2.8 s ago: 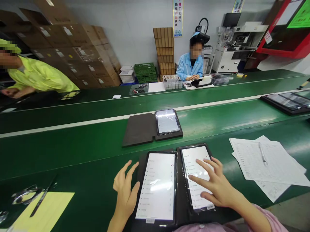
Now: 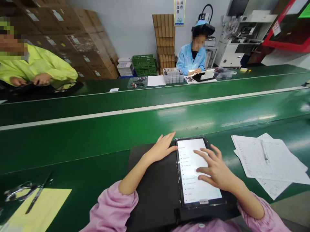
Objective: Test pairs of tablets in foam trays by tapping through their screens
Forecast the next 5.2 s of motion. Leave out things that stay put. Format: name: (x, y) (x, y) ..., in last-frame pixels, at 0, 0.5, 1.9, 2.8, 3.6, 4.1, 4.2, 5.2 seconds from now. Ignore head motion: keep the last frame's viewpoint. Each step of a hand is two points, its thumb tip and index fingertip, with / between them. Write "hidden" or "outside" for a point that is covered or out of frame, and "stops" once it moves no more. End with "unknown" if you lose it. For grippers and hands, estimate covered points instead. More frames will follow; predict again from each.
left hand: (177, 146)/(178, 135) (176, 142)/(179, 138) (177, 143)/(177, 139) (176, 143)/(177, 139) (173, 154)/(177, 141) (169, 153)/(173, 141) (170, 153)/(174, 141) (171, 153)/(176, 139)
right hand: (196, 176)/(195, 170) (200, 188)/(193, 177) (197, 134)/(190, 137) (202, 143)/(199, 147) (200, 134)/(202, 141) (199, 127)/(197, 134) (198, 133)/(195, 139) (207, 154)/(206, 152)

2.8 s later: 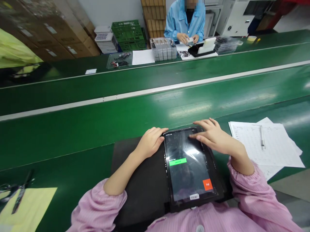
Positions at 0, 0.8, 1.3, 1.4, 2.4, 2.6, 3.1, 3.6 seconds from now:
left hand: (164, 137)/(167, 130) (163, 146)/(167, 132) (159, 144)/(163, 131) (160, 144)/(164, 131) (161, 145)/(166, 129) stops
right hand: (194, 135)/(191, 138) (193, 124)/(195, 131) (192, 116)/(190, 123) (191, 123)/(187, 129) (200, 146)/(199, 143) (199, 145)/(199, 142) (198, 146)/(198, 139) (204, 141)/(205, 134)

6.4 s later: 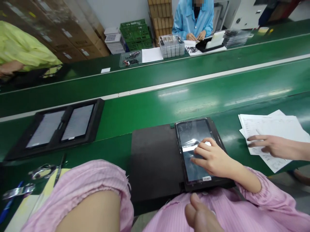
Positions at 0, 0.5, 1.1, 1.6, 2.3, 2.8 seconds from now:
black foam tray with flat cover: (178, 160) (178, 160) (182, 155) (180, 155) stops
tablet in plastic film: (200, 151) (200, 151) (202, 145) (200, 144) stops
two-slot black foam tray: (61, 128) (61, 128) (61, 128) (61, 128) (72, 121) (59, 125)
tablet in plastic film: (46, 129) (46, 129) (46, 129) (46, 129) (56, 122) (44, 126)
tablet in plastic film: (78, 122) (78, 122) (78, 122) (78, 122) (91, 116) (79, 120)
right hand: (196, 157)/(192, 160) (201, 158)/(191, 161) (220, 130)/(212, 128) (199, 166)/(192, 158) (199, 153)/(200, 155) (195, 165)/(192, 163)

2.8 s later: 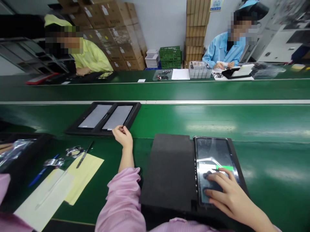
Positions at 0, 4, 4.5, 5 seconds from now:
two-slot black foam tray: (106, 119) (193, 176) stops
tablet in plastic film: (95, 116) (172, 168) stops
tablet in plastic film: (118, 117) (218, 174) stops
left hand: (123, 128)/(124, 126) (143, 168)/(142, 157) (160, 183)/(160, 163) (153, 170)/(151, 170)

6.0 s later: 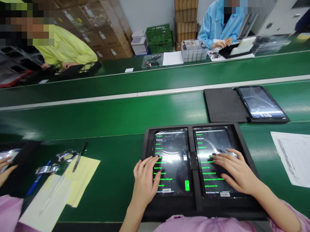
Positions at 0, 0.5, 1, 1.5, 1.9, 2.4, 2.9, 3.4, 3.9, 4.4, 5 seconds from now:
left hand: (157, 170)/(159, 159) (158, 170)/(159, 165) (186, 142)/(183, 140) (188, 151)/(183, 147) (179, 137)/(178, 136) (174, 132)/(175, 135) (174, 132)/(175, 135) (176, 138)/(173, 134) (178, 129)/(172, 132) (177, 138)/(171, 133) (174, 137)/(175, 134)
right hand: (221, 172)/(212, 163) (219, 173)/(213, 164) (217, 136)/(214, 134) (220, 141)/(219, 143) (228, 130)/(221, 133) (225, 132)/(219, 136) (227, 130)/(218, 131) (231, 128)/(223, 131) (225, 125)/(225, 129) (214, 129)/(223, 129) (219, 137)/(222, 129)

